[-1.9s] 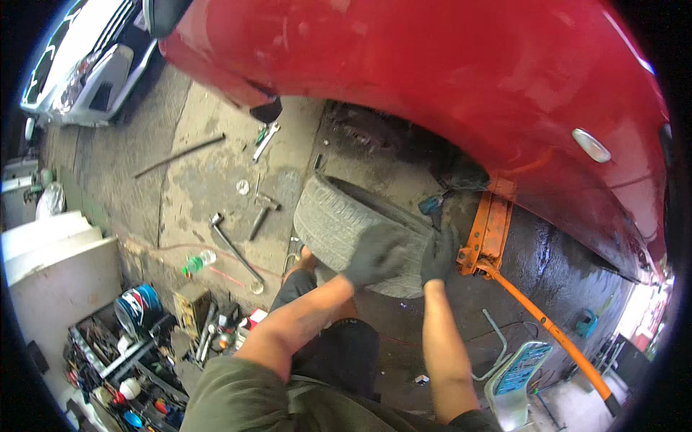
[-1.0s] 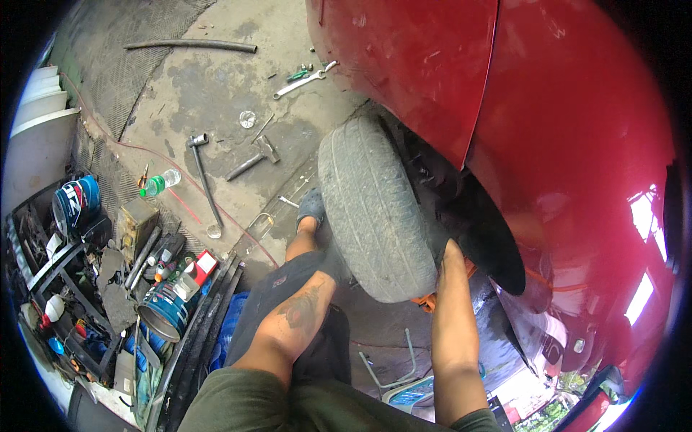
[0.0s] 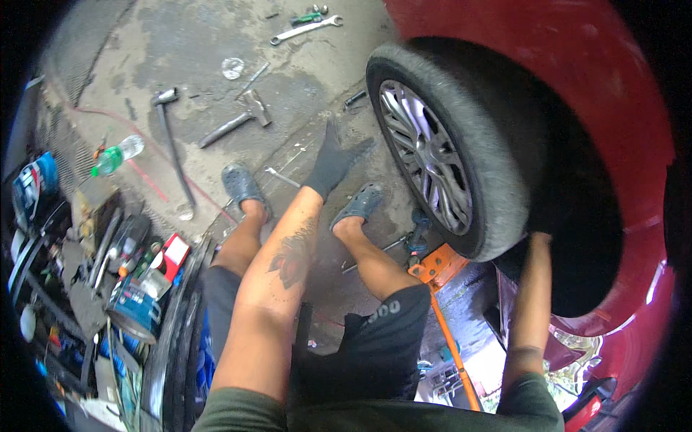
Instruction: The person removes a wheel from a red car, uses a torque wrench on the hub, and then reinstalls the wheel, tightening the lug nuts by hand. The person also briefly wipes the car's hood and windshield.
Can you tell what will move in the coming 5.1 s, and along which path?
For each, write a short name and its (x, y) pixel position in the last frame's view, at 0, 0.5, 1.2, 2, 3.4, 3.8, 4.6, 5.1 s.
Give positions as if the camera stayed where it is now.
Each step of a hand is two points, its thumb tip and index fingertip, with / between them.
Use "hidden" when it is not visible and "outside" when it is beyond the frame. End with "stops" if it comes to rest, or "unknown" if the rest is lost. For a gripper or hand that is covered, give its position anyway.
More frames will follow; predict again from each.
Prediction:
car wheel with silver alloy rim: (454, 151) (464, 151) (455, 139) (477, 144) (484, 152) (469, 151) stops
left hand: (372, 140)/(332, 114) (383, 84)/(363, 56) (374, 74)/(371, 58) (418, 56)/(408, 41) (343, 51)/(347, 30) (323, 15)/(326, 5) (310, 6)/(305, 4) (309, 7)/(304, 0)
right hand: (527, 163)/(533, 169) (499, 175)/(508, 179) (349, 234)/(345, 232) (344, 237)/(339, 235) (447, 221)/(460, 221) (321, 86)/(320, 67) (335, 55)/(339, 52) (290, 190)/(293, 183)

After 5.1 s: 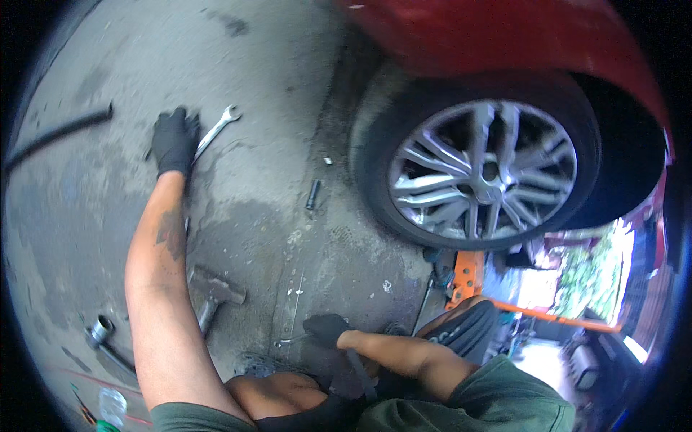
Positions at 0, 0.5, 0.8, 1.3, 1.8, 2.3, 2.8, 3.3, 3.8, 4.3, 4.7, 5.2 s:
silver double ring spanner: (299, 339) (308, 319) (370, 289) stops
chrome lug nut: hidden hidden hidden (396, 253) (455, 232) (514, 207) (510, 189) (506, 190) (506, 189) (510, 188) (511, 187) (501, 188)
left hand: (192, 118)/(181, 112) (188, 112)/(172, 111) (315, 247)/(310, 235) (353, 264)/(354, 250) (341, 233)/(334, 219) (355, 268)/(346, 255) (389, 216)/(381, 217) (392, 201)/(387, 201) (381, 191)/(383, 198) (381, 193)/(386, 199) (383, 194)/(383, 201) (385, 194)/(382, 205)
right hand: (311, 336)/(307, 327) (325, 318)/(322, 314) (379, 269)/(375, 267) (390, 269)/(370, 249) (405, 243)/(392, 238) (495, 206)/(507, 199) (499, 191)/(505, 187) (493, 195)/(499, 193) (489, 192)/(496, 195) (499, 188)/(493, 196) (499, 190)/(497, 193) (490, 196)/(501, 191)

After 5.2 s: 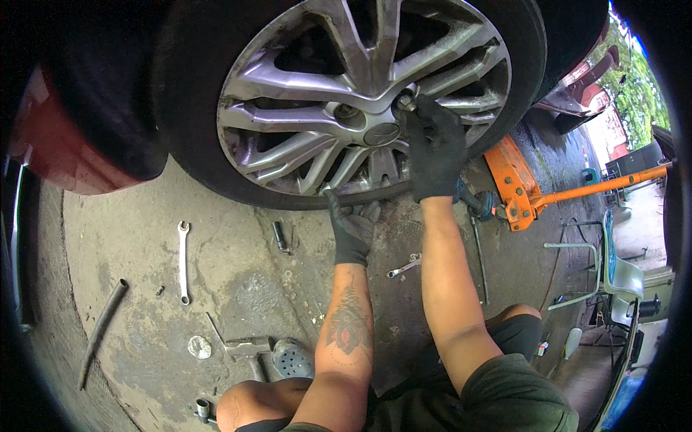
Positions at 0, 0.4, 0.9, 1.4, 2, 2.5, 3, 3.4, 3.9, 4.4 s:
chrome lug nut: hidden hidden hidden hidden hidden hidden hidden (364, 253) (354, 252) (410, 171)
left hand: (327, 193)/(353, 192) (329, 193)/(354, 190) (327, 192)/(352, 189) (328, 192)/(352, 187) (328, 193)/(347, 185) (322, 191)/(346, 183) (326, 190)/(348, 182) (321, 188)/(330, 183) (313, 178)/(322, 175) (320, 174)/(332, 175)
right hand: (414, 118)/(423, 101) (403, 113)/(412, 107) (412, 107)/(415, 115) (398, 108)/(410, 114) (404, 106)/(413, 122) (402, 102)/(403, 109) (403, 94)/(402, 111) (401, 130)/(397, 136) (355, 257)/(353, 247) (394, 177)/(397, 165)

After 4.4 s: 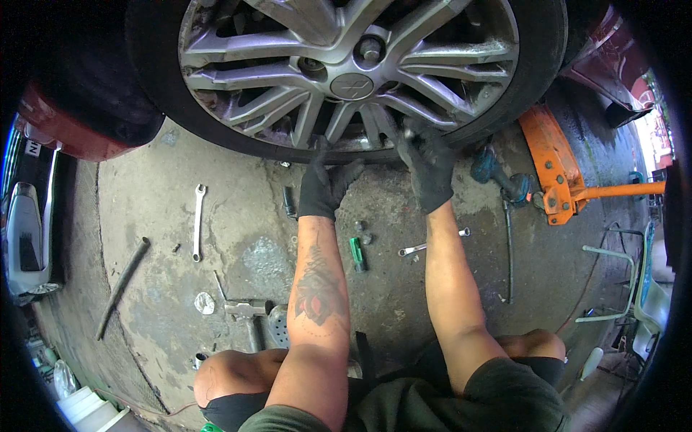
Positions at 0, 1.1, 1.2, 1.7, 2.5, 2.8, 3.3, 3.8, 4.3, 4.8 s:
chrome lug nut: (410, 134) (396, 93) (392, 93) (388, 90) stops
chrome lug nut: (359, 226) (359, 226) (359, 226) (359, 226) (359, 226) (345, 140) (330, 101) (338, 100) stops
left hand: (320, 138)/(340, 140) (321, 140)/(357, 121) (319, 140)/(356, 121) (316, 136)/(365, 128) (327, 132)/(350, 138) (321, 137)/(343, 137) (320, 136)/(344, 128) (326, 138)/(346, 130) (328, 138)/(344, 130) (343, 151)/(348, 138)
right hand: (398, 142)/(403, 129) (403, 94)/(383, 102) (397, 93)/(380, 102) (372, 161)/(364, 155) (376, 223)/(379, 215) (358, 140)/(350, 130) (345, 104)/(351, 91) (340, 109)/(341, 104) (334, 107)/(345, 98) (355, 100)/(335, 98)

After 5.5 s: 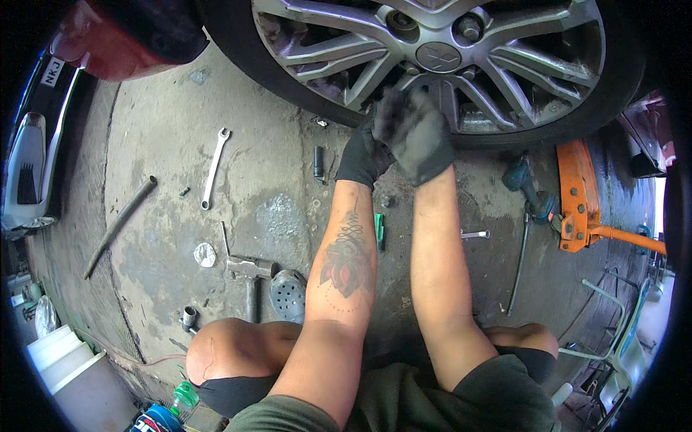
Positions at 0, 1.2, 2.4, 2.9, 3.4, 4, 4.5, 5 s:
teal cordless impact wrench: (529, 189) (529, 189) (529, 189) (529, 189) (529, 189) (538, 194) (524, 184) (514, 261)
chrome lug nut: (387, 201) (399, 12) (408, 14) (413, 13) (403, 11) outside hidden hidden
left hand: (380, 108)/(396, 104) (387, 105)/(400, 116) (387, 107)/(400, 120) (387, 106)/(399, 117) (395, 122)/(393, 112) (369, 109)/(393, 114) (355, 113)/(376, 123) (486, 235)/(493, 204)
right hand: (412, 96)/(395, 98) (423, 32)/(408, 15) (417, 29)/(410, 16) (417, 37)/(407, 20) (407, 31)/(407, 20) (527, 200)/(533, 181) (517, 184)/(523, 170) (513, 270)/(513, 247)

